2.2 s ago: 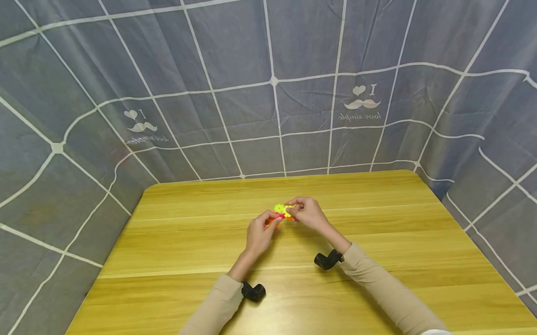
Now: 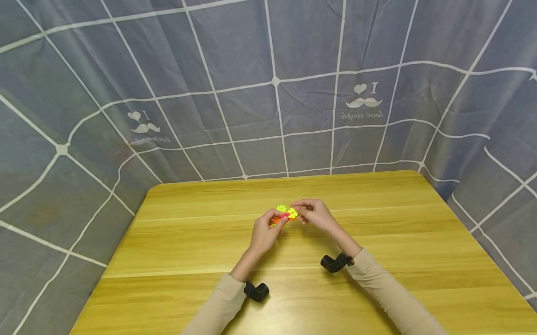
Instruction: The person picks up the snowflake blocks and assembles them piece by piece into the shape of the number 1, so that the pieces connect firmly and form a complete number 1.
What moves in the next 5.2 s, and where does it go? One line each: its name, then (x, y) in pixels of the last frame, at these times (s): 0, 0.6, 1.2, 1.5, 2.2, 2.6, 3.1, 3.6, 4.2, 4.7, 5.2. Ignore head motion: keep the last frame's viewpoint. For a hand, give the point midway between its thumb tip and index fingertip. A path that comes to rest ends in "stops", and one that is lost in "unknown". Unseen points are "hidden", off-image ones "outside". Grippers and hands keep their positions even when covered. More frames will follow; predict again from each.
chain of snowflake blocks: (276, 221) (270, 221) (255, 217) (250, 218) (244, 216) (246, 215) (250, 219) (251, 221) (256, 222) (260, 222) (263, 223)
yellow snowflake block: (292, 213) (284, 211) (266, 205) (262, 206) (252, 209) (253, 207) (259, 210) (262, 213) (268, 213) (274, 214) (275, 214)
pink snowflake block: hidden hidden (268, 227) (268, 227) (268, 227) (267, 227) (271, 227) (277, 218) (283, 206) stops
left hand: (284, 218) (277, 215) (262, 210) (258, 211) (249, 212) (251, 211) (256, 213) (260, 215) (266, 215) (271, 217) (274, 218)
right hand: (291, 208) (286, 205) (278, 215) (273, 220) (267, 227) (266, 228) (271, 228) (278, 217) (281, 206) stops

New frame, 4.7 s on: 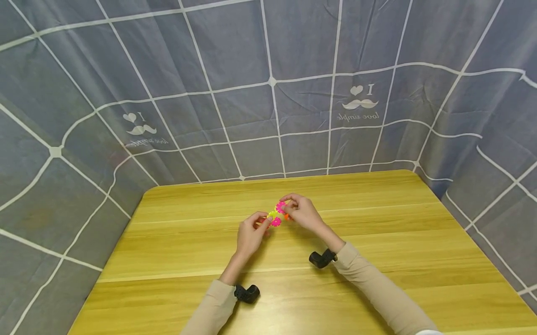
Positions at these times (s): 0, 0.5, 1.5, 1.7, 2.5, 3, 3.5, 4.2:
yellow snowflake block: (272, 215) (274, 215) (274, 215) (275, 213) (272, 216) (270, 217) (263, 216) (259, 213)
pink snowflake block: (281, 207) (280, 208) (279, 207) (279, 206) (278, 212) (277, 212) (270, 209) (265, 207)
right hand: (279, 205) (278, 207) (278, 208) (279, 207) (277, 208) (277, 208) (277, 209) (273, 218)

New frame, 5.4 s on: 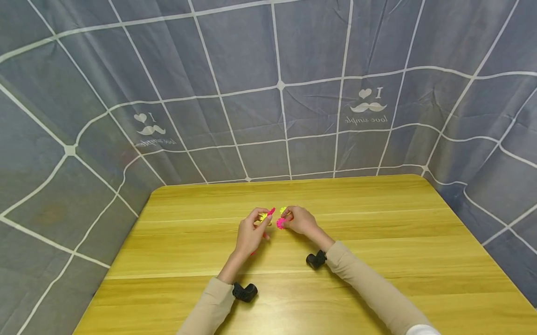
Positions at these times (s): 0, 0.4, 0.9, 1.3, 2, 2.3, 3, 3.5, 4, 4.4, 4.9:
chain of snowflake blocks: (261, 220) (262, 221) (265, 219) (266, 221) (268, 223) (269, 223) (276, 224) (279, 226) (279, 225) (272, 222) (274, 223)
yellow snowflake block: (263, 217) (265, 218) (267, 217) hidden hidden hidden (280, 225) (279, 227) (280, 225) (272, 222) (273, 224)
pink snowflake block: (271, 212) (272, 213) (275, 212) (277, 214) (281, 214) (281, 214) (284, 215) (284, 217) (284, 216) (280, 217) (280, 219)
pink snowflake block: (281, 222) (283, 222) (288, 212) (290, 209) (290, 206) (289, 207) (290, 208) (290, 211) (290, 211) (289, 213) (287, 215)
left hand: (269, 215) (270, 216) (273, 215) (274, 216) (278, 217) (278, 218) (280, 219) (280, 221) (281, 220) stops
right hand: (279, 223) (282, 220) (286, 211) (287, 207) (287, 204) (285, 205) (288, 208) stops

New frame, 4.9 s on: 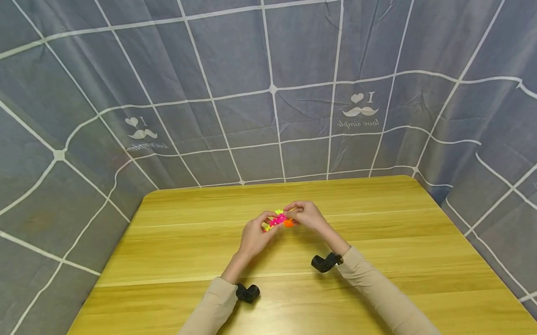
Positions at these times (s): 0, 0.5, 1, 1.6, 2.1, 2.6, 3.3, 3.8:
orange snowflake block: (289, 222) (289, 222) (289, 222) (288, 222) (290, 222) (292, 216) (290, 209) (288, 211)

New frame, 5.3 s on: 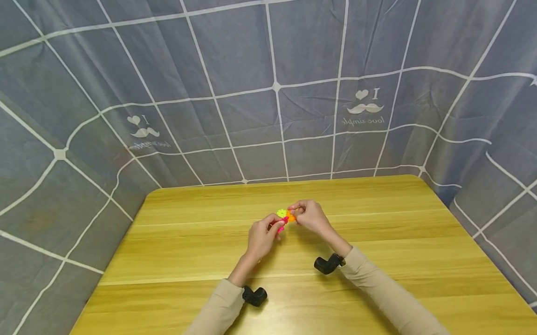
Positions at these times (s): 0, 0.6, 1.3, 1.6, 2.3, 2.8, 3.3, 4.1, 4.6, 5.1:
chain of snowflake blocks: (278, 229) (277, 229) (269, 224) (265, 224) (260, 224) (261, 223) (262, 222) (267, 223) (271, 226) (273, 227)
pink snowflake block: (280, 230) (278, 230) (270, 222) (267, 222) (262, 221) (263, 221) (264, 220) (270, 222) (277, 227) (279, 228)
pink snowflake block: (284, 220) (283, 221) (277, 219) (273, 217) (267, 216) (267, 217) (269, 217) (272, 218) (275, 222) hidden
orange snowflake block: (290, 217) (289, 219) (284, 216) (280, 214) (273, 212) (275, 212) (276, 214) (278, 214) (282, 217) (283, 217)
yellow snowflake block: (281, 213) (281, 213) (281, 213) (281, 213) (281, 213) (282, 214) (285, 214) (289, 209) stops
left hand: (281, 223) (281, 224) (277, 220) (274, 219) (270, 218) (271, 218) (272, 217) (274, 218) (278, 220) (280, 220)

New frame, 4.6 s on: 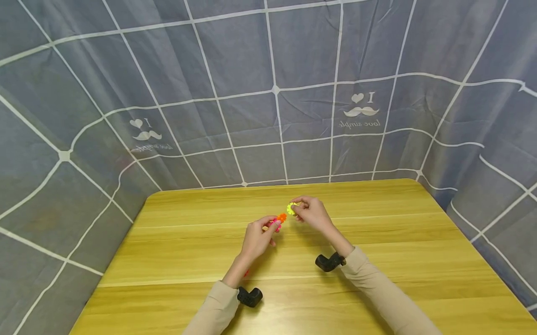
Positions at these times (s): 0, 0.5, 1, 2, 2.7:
chain of snowflake blocks: (271, 226) (274, 227) (275, 227) (280, 229) (278, 241)
pink snowflake block: (275, 222) hidden hidden hidden (287, 218)

